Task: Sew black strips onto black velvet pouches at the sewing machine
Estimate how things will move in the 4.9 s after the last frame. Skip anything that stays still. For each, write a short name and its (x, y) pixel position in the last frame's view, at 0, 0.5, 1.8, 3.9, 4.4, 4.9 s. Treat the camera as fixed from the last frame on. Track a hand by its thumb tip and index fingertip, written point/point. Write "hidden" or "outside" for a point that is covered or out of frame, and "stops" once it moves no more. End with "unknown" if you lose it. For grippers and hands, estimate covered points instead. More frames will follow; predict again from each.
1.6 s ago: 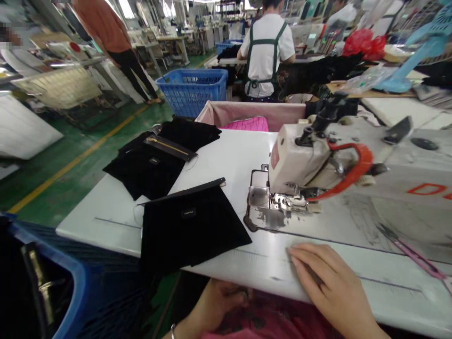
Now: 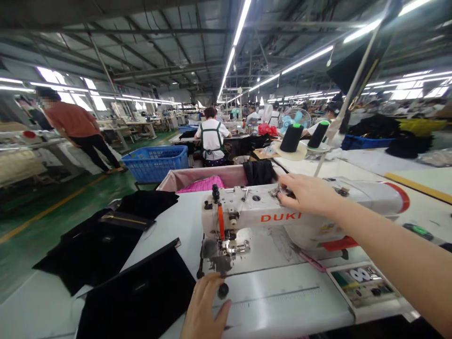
left hand: (223, 300)/(224, 283) (250, 257)/(252, 257) (244, 261)/(244, 267) unknown
right hand: (281, 195)/(286, 191) (282, 186)/(293, 193) (298, 203)/(285, 190) (287, 189)/(288, 191) (300, 180)/(293, 180) (341, 225)/(337, 224)

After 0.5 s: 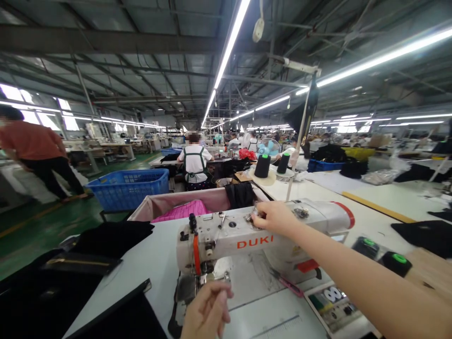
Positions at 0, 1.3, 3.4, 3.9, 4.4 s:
left hand: (225, 292)/(229, 291) (219, 296)/(220, 305) unknown
right hand: (256, 211)/(265, 217) (268, 227)/(257, 216) (260, 214)/(261, 215) (270, 205)/(265, 205) (305, 245)/(304, 245)

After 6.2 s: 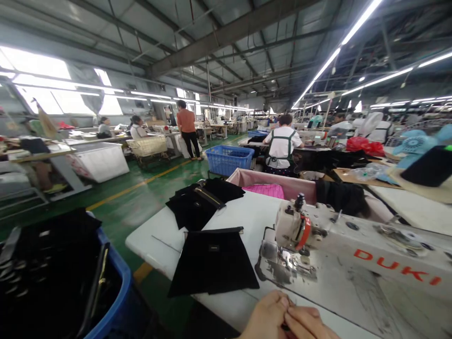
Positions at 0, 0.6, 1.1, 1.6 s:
round metal bobbin case: hidden hidden (290, 306) (297, 319)

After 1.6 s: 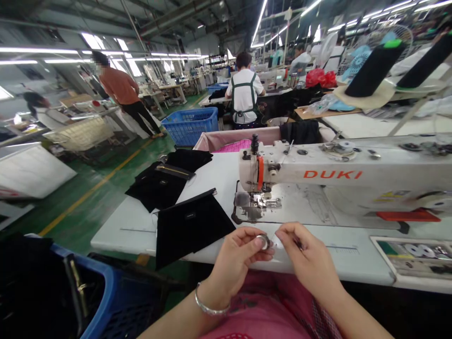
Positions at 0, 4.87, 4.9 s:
left hand: (265, 241)/(264, 237) (231, 205)/(235, 204) (231, 205)/(235, 204)

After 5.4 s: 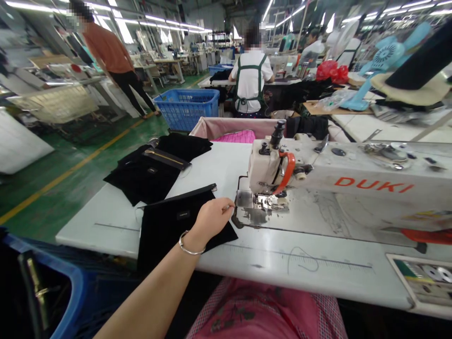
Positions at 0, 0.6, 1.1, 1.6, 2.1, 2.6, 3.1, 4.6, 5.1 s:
black velvet zipper pouch with label: (177, 227) (177, 227) (177, 227) (177, 227) (179, 230) (217, 252) (224, 215) (223, 218) (225, 219)
pink thread snips: hidden (270, 229) (243, 228) (212, 201) (314, 228) (345, 232) stops
left hand: (232, 209)/(235, 210) (216, 212)/(218, 210) (206, 200)/(208, 201) (201, 199)/(202, 200) (208, 196)/(213, 189) (232, 213)/(233, 210) (252, 187)/(250, 183) (251, 208)/(258, 205) (251, 210)/(259, 206)

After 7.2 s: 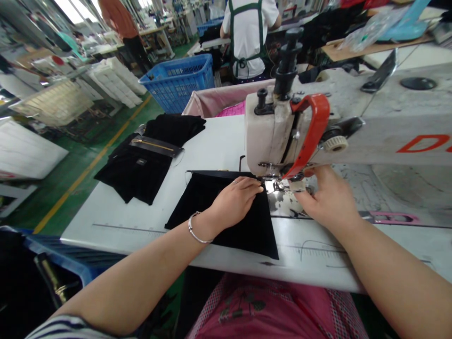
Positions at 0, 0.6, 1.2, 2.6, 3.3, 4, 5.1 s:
black velvet zipper pouch with label: (222, 211) (221, 211) (224, 209) (225, 209) (225, 208) (222, 192) (220, 159)
left hand: (256, 195)/(266, 191) (256, 197)/(266, 192) (264, 263)/(271, 236) (261, 251)/(277, 245) (262, 265)/(272, 262) (263, 239)/(269, 233) (253, 183)/(262, 186)
right hand: (297, 181)/(300, 177) (304, 190)/(299, 184) (286, 243)/(287, 240) (281, 270)/(270, 264) (284, 273)/(272, 263) (276, 252)/(266, 241) (271, 210)/(264, 200)

